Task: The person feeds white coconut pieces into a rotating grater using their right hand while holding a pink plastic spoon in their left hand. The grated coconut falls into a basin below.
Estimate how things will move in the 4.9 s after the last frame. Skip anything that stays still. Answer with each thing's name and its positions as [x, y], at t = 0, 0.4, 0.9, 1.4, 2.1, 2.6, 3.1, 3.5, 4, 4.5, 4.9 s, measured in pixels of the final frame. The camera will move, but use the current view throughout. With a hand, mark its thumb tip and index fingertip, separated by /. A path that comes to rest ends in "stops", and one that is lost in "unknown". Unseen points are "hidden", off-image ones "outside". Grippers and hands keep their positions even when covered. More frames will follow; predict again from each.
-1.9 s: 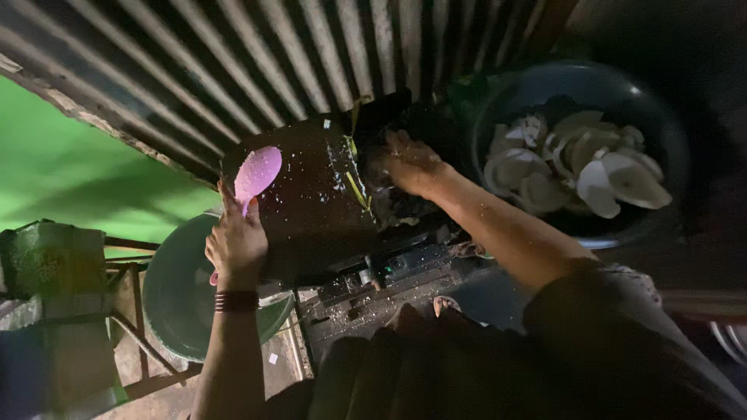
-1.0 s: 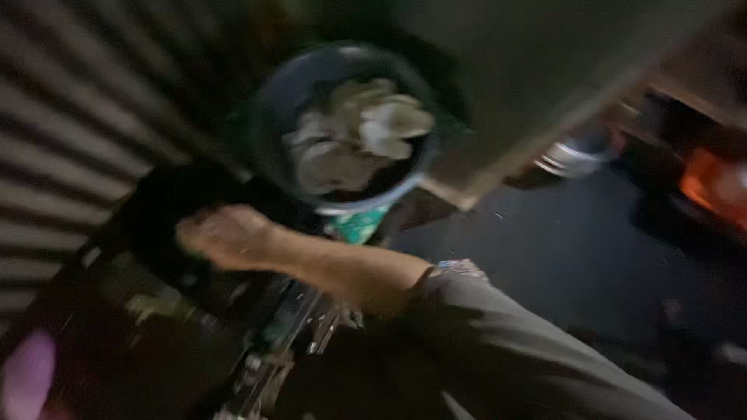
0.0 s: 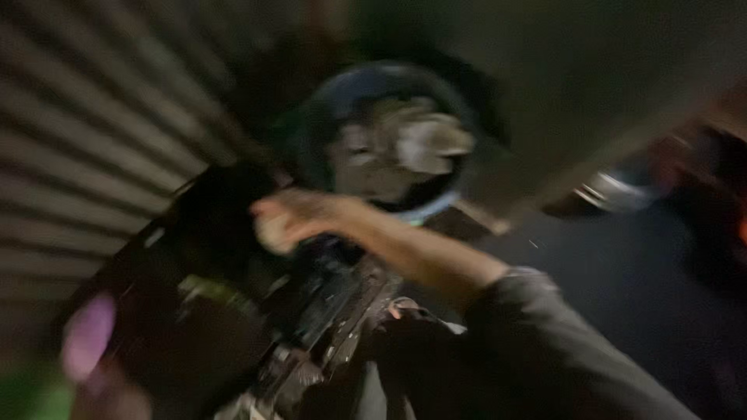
pink plastic spoon: [85, 345] [93, 315] [106, 310] [115, 308] [131, 313] [140, 320] [143, 324] [149, 328] [149, 323] [155, 318] [153, 310]
white coconut wedge: [420, 154] [420, 154] [420, 154] [420, 154] [420, 154] [420, 154] [420, 154] [420, 154] [442, 134] [341, 174] [268, 227]
left hand: [104, 366]/[62, 376] [104, 333]/[44, 338] [117, 325]/[52, 332] [124, 323]/[64, 333] [143, 330]/[81, 341] [152, 337]/[93, 348] [156, 340]/[97, 349] [159, 348]/[108, 355] [163, 341]/[110, 346] [160, 334]/[108, 340] [165, 327]/[113, 333]
right hand: [275, 248]/[247, 216] [296, 222]/[297, 217] [286, 214]/[280, 208] [272, 210]/[262, 208] [284, 219]/[282, 218] [287, 229]/[283, 226] [285, 235]/[284, 232] [282, 241]/[281, 242] [435, 164]/[429, 150] [371, 145]/[352, 143] [293, 205]/[282, 204]

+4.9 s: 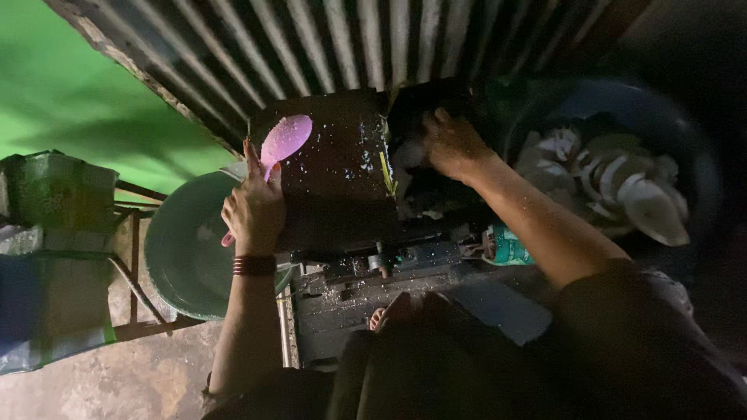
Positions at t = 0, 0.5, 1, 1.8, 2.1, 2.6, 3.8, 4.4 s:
pink plastic spoon: [278, 147] [281, 144] [281, 147] [281, 147] [283, 146] [278, 152] [262, 159] [267, 158]
left hand: [276, 167]/[242, 139] [278, 164]/[244, 136] [281, 166]/[247, 139] [280, 168]/[247, 140] [282, 166]/[248, 138] [277, 172]/[249, 145] [265, 182]/[235, 156] [267, 178]/[238, 150]
right hand: [437, 153]/[428, 144] [418, 159]/[413, 147] [427, 152]/[420, 144] [420, 156]/[408, 149] [419, 155]/[405, 147] [414, 170]/[412, 158] [562, 204]/[566, 220] [583, 192]/[582, 179]

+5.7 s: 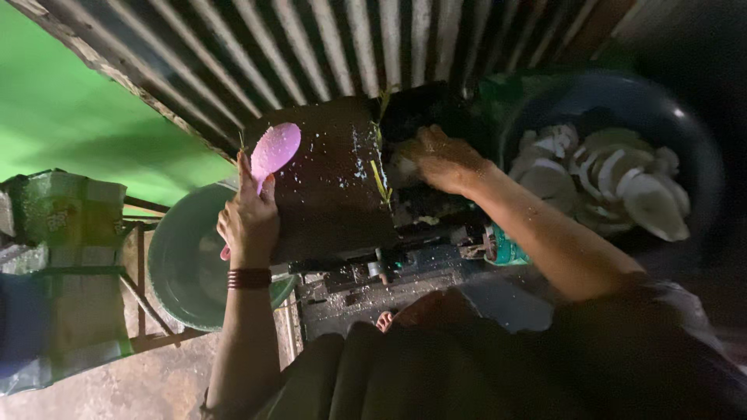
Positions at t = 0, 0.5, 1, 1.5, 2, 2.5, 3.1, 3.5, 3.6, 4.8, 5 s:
pink plastic spoon: [268, 157] [271, 159] [273, 156] [275, 154] [276, 155] [277, 151] [278, 151] [277, 150] [278, 152] [279, 144] [279, 144]
curved coconut chunk: [404, 163] [404, 159] [404, 162] [408, 175] [410, 178] [404, 179] [407, 177] [404, 181] [404, 182] [404, 172] [409, 166]
left hand: [270, 178]/[238, 152] [272, 178]/[238, 151] [272, 175]/[239, 150] [275, 175]/[243, 149] [277, 175]/[244, 148] [277, 173]/[242, 146] [278, 173]/[244, 146] [278, 173]/[243, 145] [278, 175]/[243, 148] [279, 166]/[244, 137] [280, 163]/[245, 136]
right hand: [417, 165]/[399, 150] [416, 164]/[398, 149] [411, 170]/[404, 156] [415, 185]/[409, 165] [422, 176]/[412, 161] [415, 179]/[404, 163] [419, 175]/[419, 171] [415, 184]/[413, 184] [415, 184]/[414, 185] [420, 169]/[419, 171] [424, 165]/[419, 164]

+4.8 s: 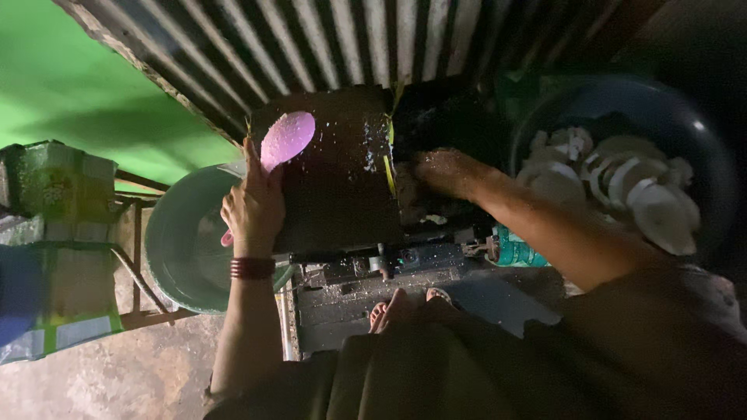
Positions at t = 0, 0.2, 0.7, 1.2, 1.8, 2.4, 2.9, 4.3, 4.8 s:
pink plastic spoon: [280, 146] [281, 145] [282, 141] [280, 145] [429, 169] [647, 133] [623, 136] [620, 145] [620, 145]
small white coconut piece: hidden hidden hidden hidden hidden hidden [589, 181] [425, 151] [425, 151]
left hand: [279, 168]/[244, 137] [281, 165]/[245, 135] [281, 164]/[244, 131] [277, 164]/[244, 133] [407, 198]/[396, 173] [574, 186]/[543, 120] [341, 185]/[279, 157] [346, 181]/[268, 148] [344, 177]/[282, 144]
right hand: [422, 175]/[421, 177] [427, 172]/[422, 170] [425, 172]/[418, 170] [420, 161]/[413, 152] [565, 198]/[562, 176] [639, 161]/[678, 128] [596, 154]/[608, 129] [437, 149]/[438, 148] [447, 154]/[446, 151]

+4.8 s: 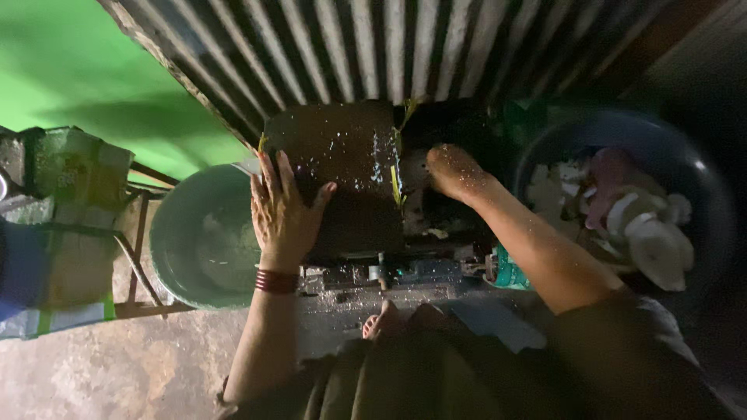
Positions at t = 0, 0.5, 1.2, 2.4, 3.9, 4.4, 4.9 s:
right hand: [439, 173]/[438, 171] [425, 176]/[424, 173] [436, 160]/[434, 161] [429, 163]/[428, 165] [426, 184]/[429, 183] [425, 179]/[425, 173] [431, 197]/[431, 188]

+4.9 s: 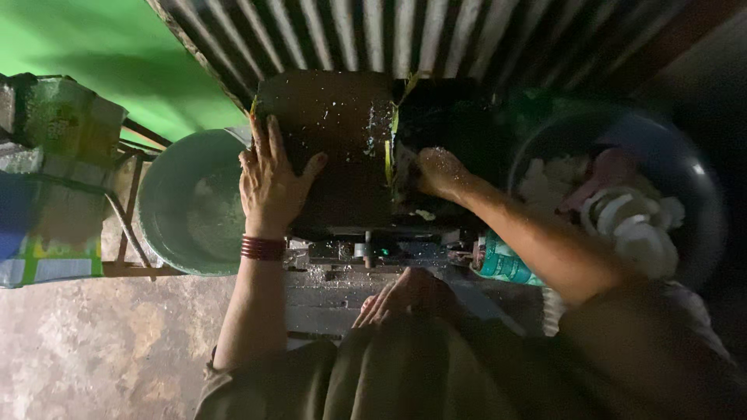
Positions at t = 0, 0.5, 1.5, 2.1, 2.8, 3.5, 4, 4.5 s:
broad coconut slice: hidden hidden [543, 227] [541, 221] [434, 155] [420, 145] [409, 153] [424, 183]
right hand: [418, 182]/[419, 173] [404, 167]/[405, 152] [619, 111]/[609, 127] [535, 162]/[545, 158] [450, 161]/[445, 148] [440, 158]/[443, 140] [417, 166]/[414, 130] [454, 185]/[442, 173]

